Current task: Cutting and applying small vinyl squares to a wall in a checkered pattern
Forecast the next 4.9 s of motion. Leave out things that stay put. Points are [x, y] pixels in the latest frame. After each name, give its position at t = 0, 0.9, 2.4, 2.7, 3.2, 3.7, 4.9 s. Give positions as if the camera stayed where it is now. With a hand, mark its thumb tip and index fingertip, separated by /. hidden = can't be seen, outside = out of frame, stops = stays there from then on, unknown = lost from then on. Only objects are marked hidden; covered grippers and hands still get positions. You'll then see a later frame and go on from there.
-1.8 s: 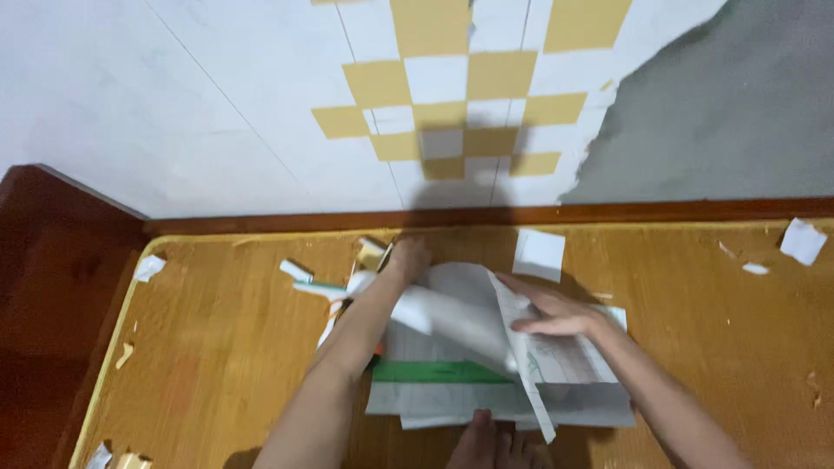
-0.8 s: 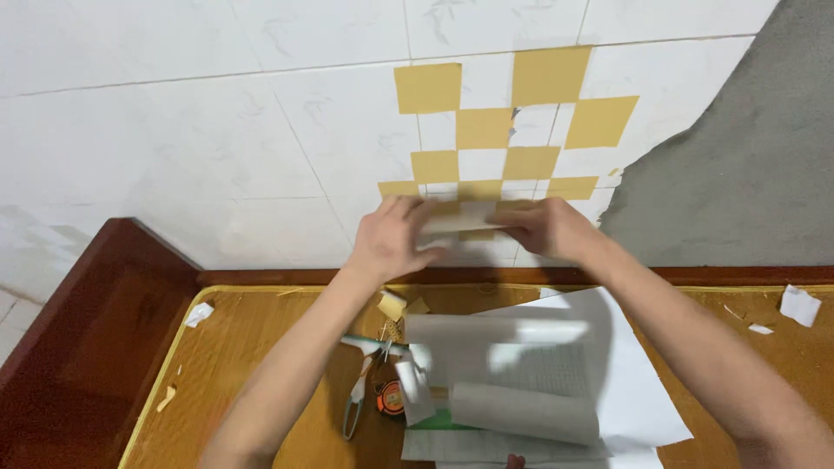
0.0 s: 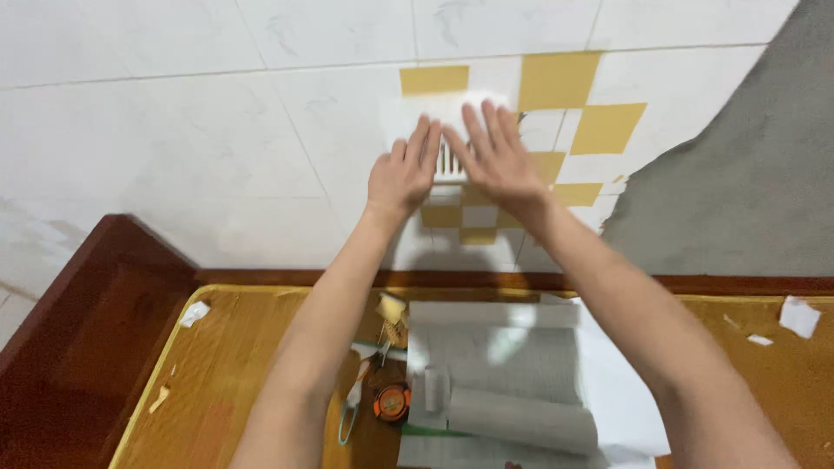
white slotted plastic scraper: [450, 141] [474, 359] [470, 367] stops
clear film square: hidden hidden [540, 88] [537, 144] [523, 211] [467, 166] [450, 159]
left hand: [420, 145]/[436, 117] [453, 367]/[467, 346] [510, 79]/[522, 57] [507, 142]/[503, 140] [484, 188]/[485, 193] [441, 164]/[437, 163] [437, 154]/[426, 148]
right hand: [473, 139]/[444, 123] [579, 72]/[588, 43] [572, 107]/[571, 107] [569, 157]/[567, 159] [605, 75]/[625, 50] [601, 61]/[615, 49] [472, 152]/[476, 141]

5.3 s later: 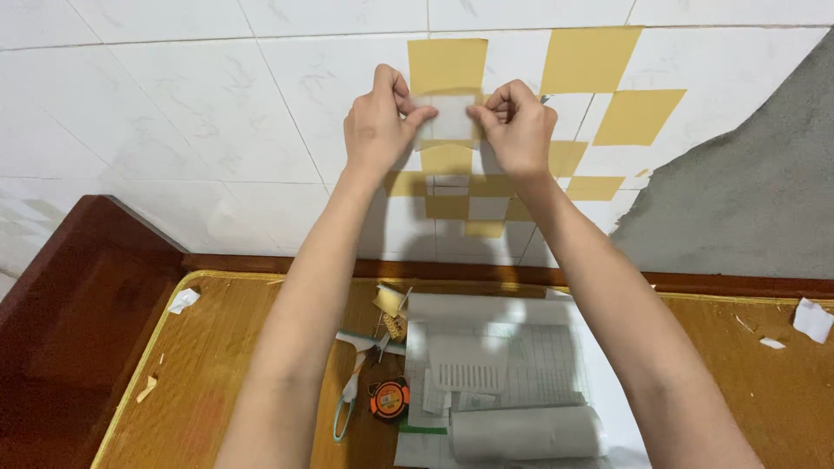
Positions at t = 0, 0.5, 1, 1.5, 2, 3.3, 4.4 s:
left hand: [435, 109]/[403, 93] [435, 105]/[397, 91] [438, 128]/[424, 119] [534, 74]/[531, 34] [550, 57]/[548, 27] [543, 75]/[532, 44] [563, 119]/[539, 84]
right hand: [474, 106]/[489, 108] [472, 98]/[494, 106] [460, 153]/[449, 120] [608, 70]/[636, 39] [607, 48]/[627, 22] [607, 37]/[621, 26] [597, 79]/[608, 68]

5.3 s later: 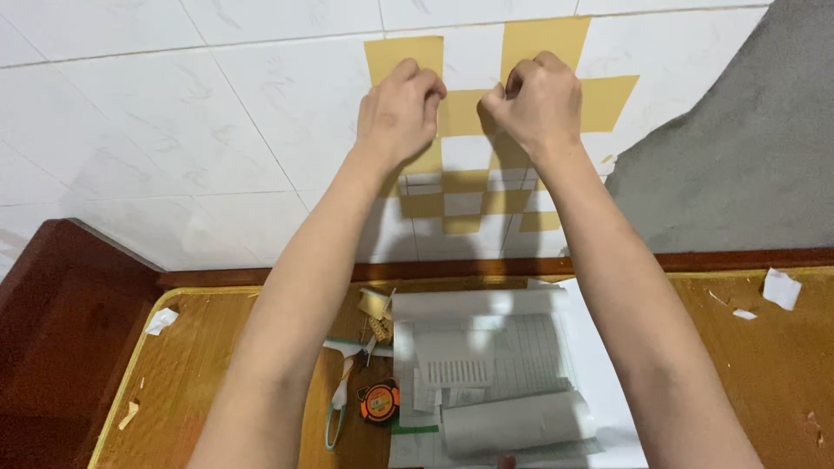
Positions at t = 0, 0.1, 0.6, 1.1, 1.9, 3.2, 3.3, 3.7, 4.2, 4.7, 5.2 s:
left hand: [428, 95]/[435, 97] [425, 98]/[433, 101] [417, 112]/[429, 105] [417, 119]/[429, 107] [418, 116]/[426, 111] [428, 83]/[425, 73] [427, 48]/[418, 39] [412, 26]/[405, 3] [410, 27]/[402, 7] [402, 31]/[394, 23] [402, 29]/[406, 11]
right hand: [510, 85]/[519, 89] [517, 83]/[522, 84] [508, 90]/[517, 90] [505, 90]/[514, 84] [502, 93]/[512, 93] [526, 22]/[509, 32] [522, 26]/[509, 34] [516, 26]/[493, 35] [513, 30]/[499, 38] [516, 31]/[506, 33] [507, 32]/[504, 30]

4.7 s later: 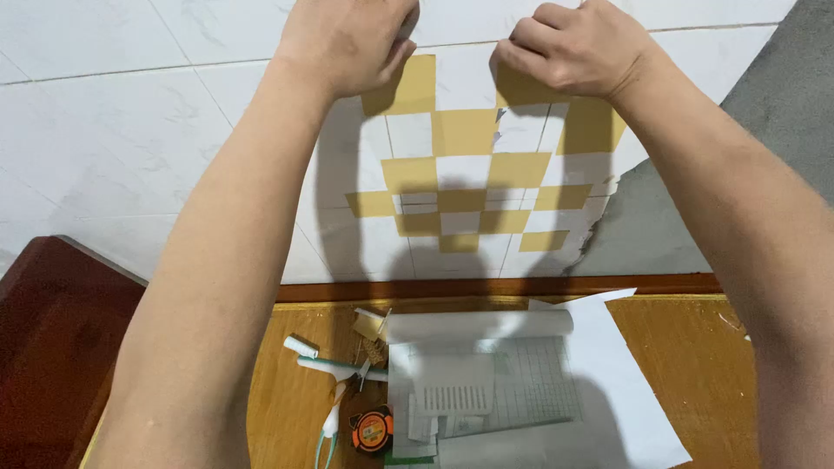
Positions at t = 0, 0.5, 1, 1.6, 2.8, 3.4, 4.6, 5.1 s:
yellow vinyl square: [524, 85] [524, 85] [524, 85] [548, 91] [584, 112] [588, 134] [528, 400] [515, 440]
left hand: [398, 38]/[389, 30] [398, 37]/[402, 18] [399, 31]/[403, 17] [494, 69]/[496, 56] [505, 117]/[509, 122] [507, 137]/[511, 151] [512, 331]/[456, 276] [454, 309]/[450, 314]
right hand: [521, 39]/[510, 42] [512, 41]/[509, 39] [521, 37]/[519, 28] [519, 61]/[525, 46] [553, 111]/[551, 106] [560, 140]/[557, 145] [523, 305]/[519, 276] [511, 307]/[509, 287]

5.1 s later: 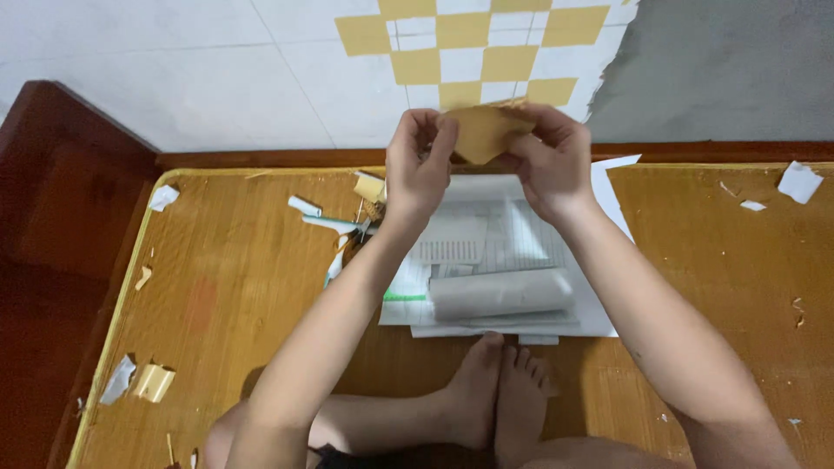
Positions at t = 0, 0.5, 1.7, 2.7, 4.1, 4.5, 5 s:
yellow vinyl square: [485, 133] [494, 134] [488, 148] [565, 134] [621, 134] [569, 166] [643, 127]
scissors with orange and black handles: [364, 231] [364, 231] hidden [364, 234] [489, 167] [531, 217] [549, 211]
left hand: [450, 123]/[446, 131] [460, 142]/[456, 142] [424, 152]/[427, 143] [347, 255]/[350, 239] [499, 161]/[512, 181] [517, 218]/[538, 187] [541, 268]/[534, 202]
right hand: [504, 131]/[504, 111] [505, 124]/[516, 111] [473, 169]/[478, 142] [549, 139]/[564, 101] [596, 158]/[611, 114] [568, 183]/[558, 161] [602, 166]/[618, 130]

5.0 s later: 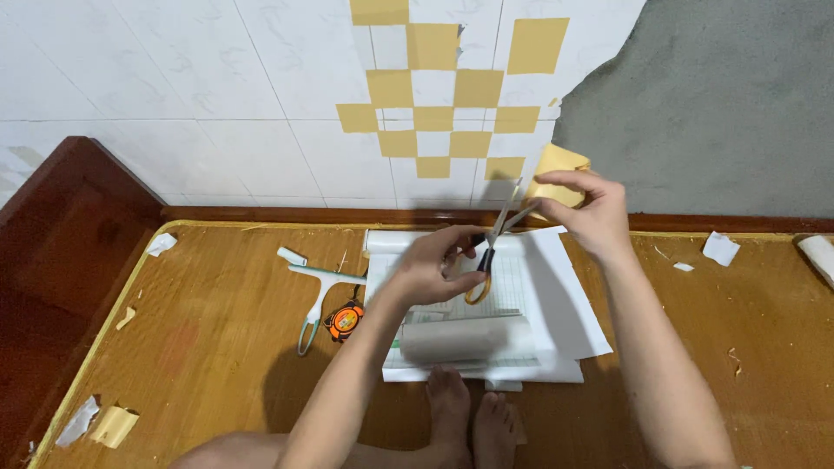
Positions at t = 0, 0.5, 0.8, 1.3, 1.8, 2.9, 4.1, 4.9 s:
yellow vinyl square: [556, 180] [544, 190] [542, 196] [541, 196] [535, 199] [521, 204] [506, 216] [502, 222]
scissors with orange and black handles: [493, 240] [495, 245] [491, 240] [487, 240] [485, 241] [481, 238] [475, 233] [431, 312]
left hand: [485, 281]/[481, 232] [499, 276]/[486, 252] [487, 269]/[485, 245] [479, 268]/[482, 241] [478, 271]/[482, 241] [478, 266]/[478, 235] [474, 262]/[472, 233] [423, 312]/[418, 306]
right hand: [531, 207]/[540, 182] [519, 217]/[534, 179] [520, 215]/[535, 181] [519, 213]/[536, 189] [519, 217]/[536, 200] [499, 225]/[515, 213] [486, 239]/[496, 224] [517, 220]/[519, 177]

